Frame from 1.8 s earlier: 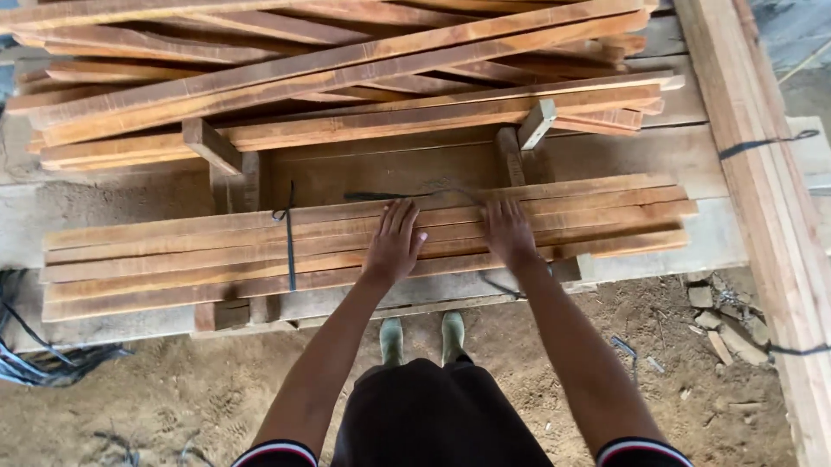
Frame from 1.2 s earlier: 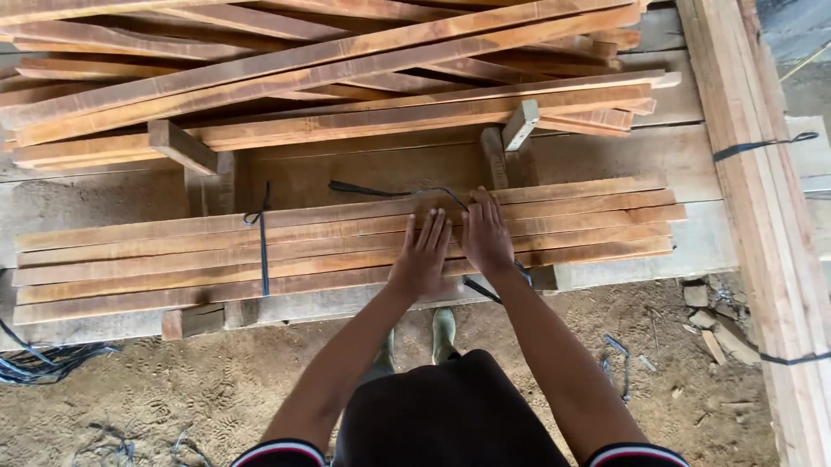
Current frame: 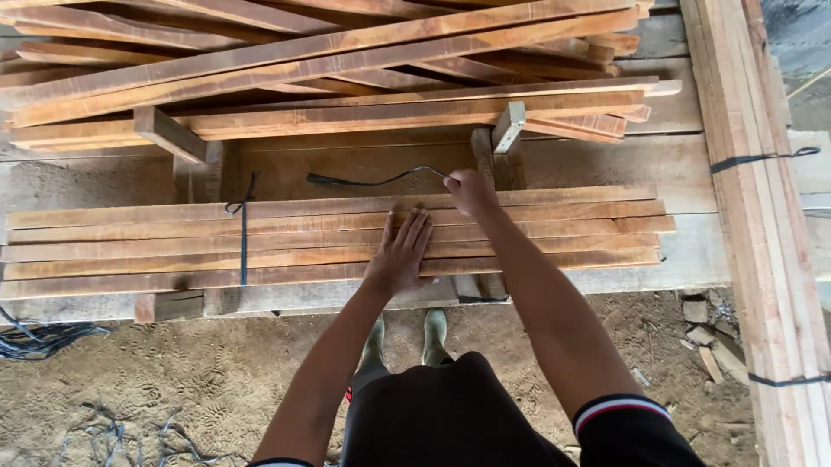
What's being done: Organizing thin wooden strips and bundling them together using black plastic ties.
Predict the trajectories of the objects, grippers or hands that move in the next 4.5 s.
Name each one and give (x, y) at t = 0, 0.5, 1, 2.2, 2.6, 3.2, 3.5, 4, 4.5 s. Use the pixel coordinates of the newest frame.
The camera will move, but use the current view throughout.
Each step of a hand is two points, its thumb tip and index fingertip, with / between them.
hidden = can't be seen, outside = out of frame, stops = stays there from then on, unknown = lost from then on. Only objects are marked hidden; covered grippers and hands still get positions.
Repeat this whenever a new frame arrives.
black plastic tie: (449, 182) (476, 221) (470, 228) (494, 263) (502, 273) (462, 248) (460, 231) (459, 226) (459, 221)
left hand: (430, 281)/(431, 221) (432, 309)/(440, 303) (456, 281)/(454, 271) (445, 306)/(468, 295) (447, 306)/(469, 291) (464, 252)/(463, 254) (465, 201)/(460, 205) (461, 203)/(451, 213) (466, 208)/(456, 205)
right hand: (447, 179)/(452, 187) (462, 179)/(459, 171) (463, 183)/(463, 194) (477, 225)/(470, 224) (491, 229)/(479, 222) (475, 190)/(474, 184) (465, 190)/(464, 178) (474, 190)/(474, 179) (469, 202)/(461, 191)

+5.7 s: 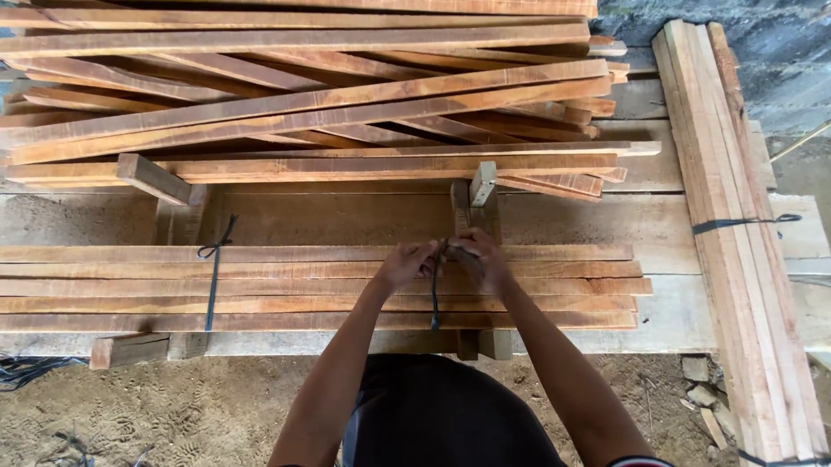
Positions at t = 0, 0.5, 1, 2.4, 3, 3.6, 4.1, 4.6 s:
left hand: (441, 248)/(441, 259) (444, 239)/(440, 252) (429, 241)/(433, 242) (432, 243)/(432, 252) (438, 241)/(424, 270) stops
right hand: (454, 250)/(447, 244) (456, 250)/(449, 243) (447, 247)/(451, 247) (440, 237)/(443, 233) (452, 223)/(454, 230) (445, 238)/(447, 237) (448, 223)/(454, 226) (441, 217)/(447, 219)

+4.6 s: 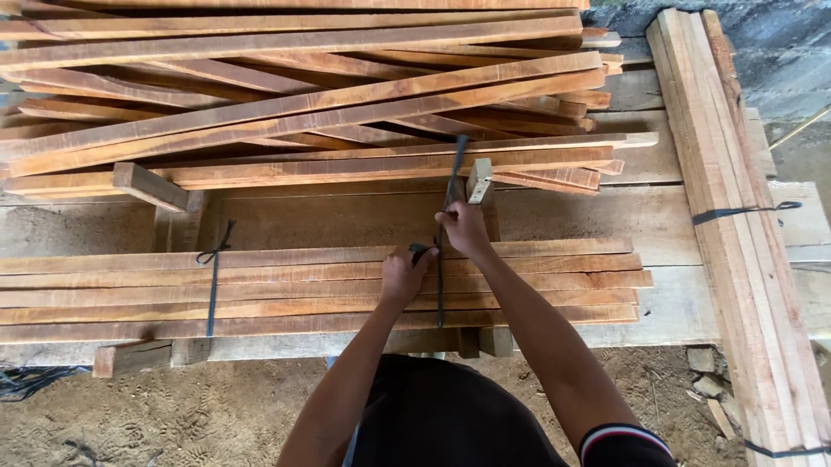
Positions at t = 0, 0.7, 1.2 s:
left hand: (439, 245)/(423, 270) (426, 217)/(444, 233) (439, 252)/(445, 266)
right hand: (440, 214)/(447, 216) (434, 192)/(434, 206) (446, 187)/(451, 187)

